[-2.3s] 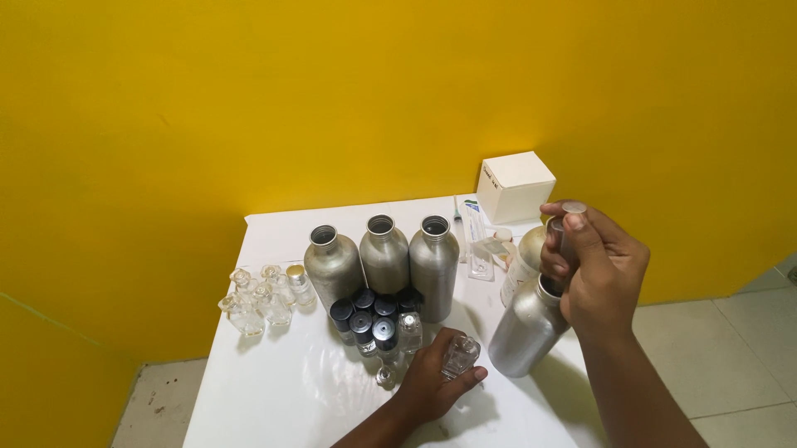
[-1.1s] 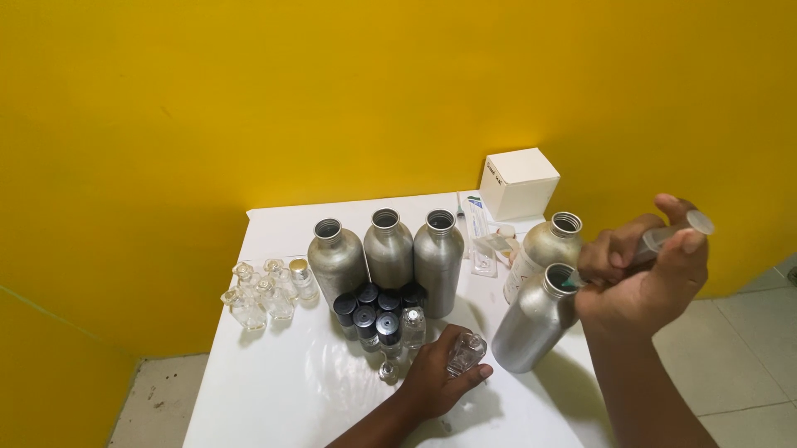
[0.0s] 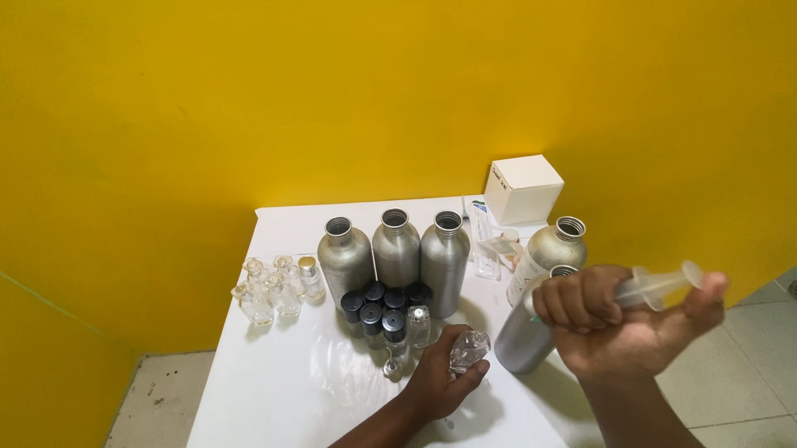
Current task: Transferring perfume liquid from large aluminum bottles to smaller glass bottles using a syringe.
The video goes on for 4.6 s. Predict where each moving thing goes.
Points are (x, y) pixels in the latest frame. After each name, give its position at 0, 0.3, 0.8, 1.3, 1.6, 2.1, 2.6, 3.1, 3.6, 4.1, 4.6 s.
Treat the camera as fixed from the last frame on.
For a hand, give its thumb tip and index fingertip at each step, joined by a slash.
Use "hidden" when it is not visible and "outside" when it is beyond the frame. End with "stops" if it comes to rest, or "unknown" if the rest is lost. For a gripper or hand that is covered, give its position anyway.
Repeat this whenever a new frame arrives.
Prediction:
clear plastic syringe with needle: (610, 296) (558, 298) (543, 294) (549, 296) (553, 294) (542, 301) (531, 302) (679, 286) (587, 255) (570, 247) (571, 248)
right hand: (719, 289)/(619, 324) (634, 276)/(568, 320) (597, 258)/(559, 307) (609, 268)/(566, 312) (616, 263)/(573, 311) (590, 266)/(559, 316) (566, 271)/(546, 316) (749, 298)/(688, 259) (606, 233)/(606, 223) (581, 223)/(568, 217) (581, 223)/(567, 213)

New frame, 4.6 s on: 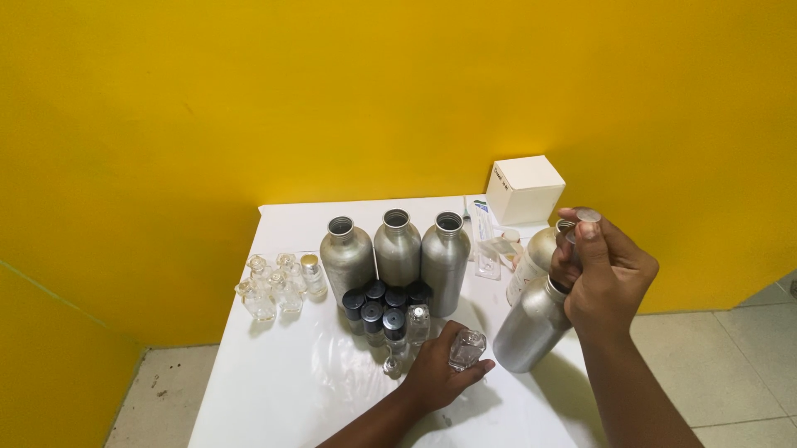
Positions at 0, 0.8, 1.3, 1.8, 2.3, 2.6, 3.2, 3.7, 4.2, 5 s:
clear plastic syringe with needle: (573, 246) (616, 252) (706, 287) (596, 297) (541, 292) (547, 291) (540, 297) (549, 298) (540, 298) (648, 276)
right hand: (583, 222)/(570, 211) (653, 228)/(623, 210) (703, 291)/(764, 278) (703, 306)/(599, 320) (596, 266)/(553, 309) (600, 261)/(560, 304) (583, 263)/(555, 309) (600, 265)/(560, 315) (572, 263)/(555, 309) (705, 284)/(684, 237)

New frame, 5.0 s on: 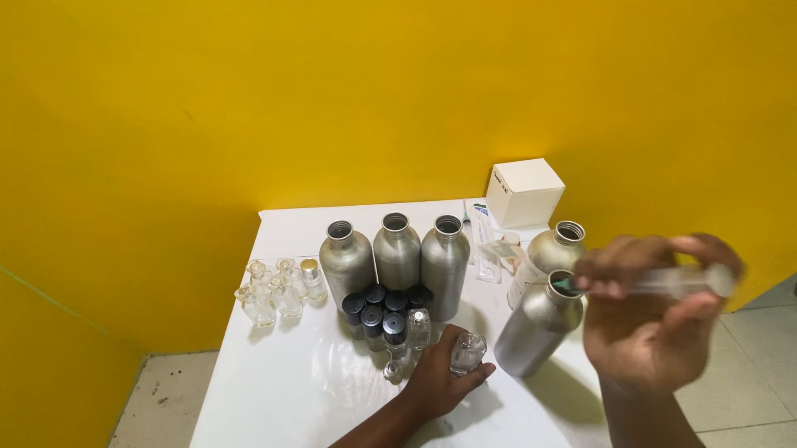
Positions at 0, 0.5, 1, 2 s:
clear plastic syringe with needle: (648, 283) (587, 253) (571, 246) (585, 248)
left hand: (488, 370)/(471, 346) (472, 366)/(467, 337) (475, 369)/(476, 343) (481, 366)/(464, 335)
right hand: (705, 291)/(683, 244) (603, 233)/(597, 224) (580, 221)/(563, 216) (599, 219)/(575, 210)

